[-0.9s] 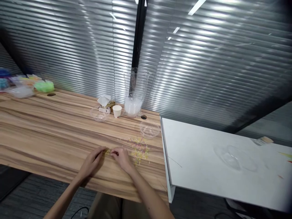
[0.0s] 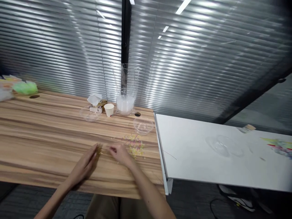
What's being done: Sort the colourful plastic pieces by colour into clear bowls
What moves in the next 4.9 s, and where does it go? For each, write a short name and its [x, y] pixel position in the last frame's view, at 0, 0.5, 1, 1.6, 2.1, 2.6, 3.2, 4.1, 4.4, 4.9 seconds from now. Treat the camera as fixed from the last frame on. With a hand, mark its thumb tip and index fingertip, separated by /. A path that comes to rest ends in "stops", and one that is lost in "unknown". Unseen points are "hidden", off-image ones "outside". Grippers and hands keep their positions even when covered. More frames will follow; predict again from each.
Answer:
left hand: [97, 156]/[99, 145] [101, 166]/[106, 151] [100, 163]/[103, 149] [97, 164]/[101, 150] [96, 165]/[97, 151] [92, 165]/[95, 152] [90, 163]/[93, 152] [91, 163]/[90, 152] stops
right hand: [109, 149]/[105, 147] [131, 135]/[130, 131] [130, 141]/[128, 141] [129, 150]/[127, 151] [129, 151]/[127, 152] [131, 147]/[127, 150] [127, 150]/[126, 150] [128, 145]/[127, 145] [129, 148]/[127, 149] [131, 149]/[129, 153]

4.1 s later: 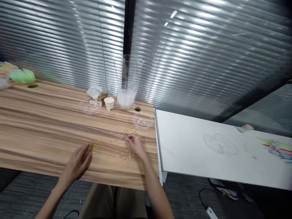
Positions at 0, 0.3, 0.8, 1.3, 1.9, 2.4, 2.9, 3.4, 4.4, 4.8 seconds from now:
left hand: [91, 155]/[90, 145] [90, 155]/[90, 145] [90, 154]/[90, 145] [89, 153]/[90, 146] [90, 153]/[91, 146] [91, 153]/[92, 148] [90, 154]/[91, 147] [89, 154]/[90, 148] [129, 134]/[130, 133] [126, 130]/[124, 128]
right hand: [127, 139]/[126, 140] [128, 142]/[126, 143] [130, 144]/[128, 147] [130, 142]/[127, 144] [128, 143]/[126, 143] [126, 143]/[123, 144] [124, 142]/[124, 143] [123, 141]/[124, 143] [129, 131]/[128, 130] [130, 141]/[128, 141]

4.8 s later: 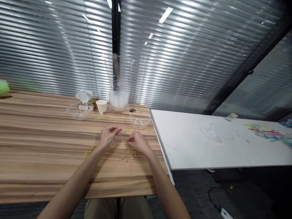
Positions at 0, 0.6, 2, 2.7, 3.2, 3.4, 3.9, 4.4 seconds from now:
left hand: [123, 128]/[121, 129] [124, 132]/[124, 131] [89, 146]/[91, 144] [85, 155]/[90, 151] [120, 135]/[121, 138] [122, 136]/[125, 138] stops
right hand: [128, 143]/[126, 143] [129, 143]/[125, 146] [129, 141]/[125, 140] [125, 141]/[123, 141] [127, 141]/[125, 143] [128, 142]/[124, 144] [133, 133]/[130, 133] [133, 134]/[128, 133]

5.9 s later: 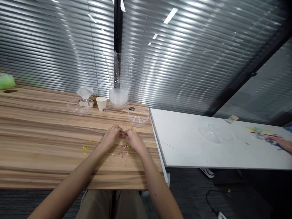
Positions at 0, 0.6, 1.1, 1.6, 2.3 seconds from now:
left hand: [120, 133]/[122, 134] [118, 131]/[120, 132] [120, 129]/[120, 131] [120, 125]/[116, 127] [110, 116]/[107, 117]
right hand: [127, 135]/[124, 138] [125, 137]/[121, 139] [122, 137]/[120, 138] stops

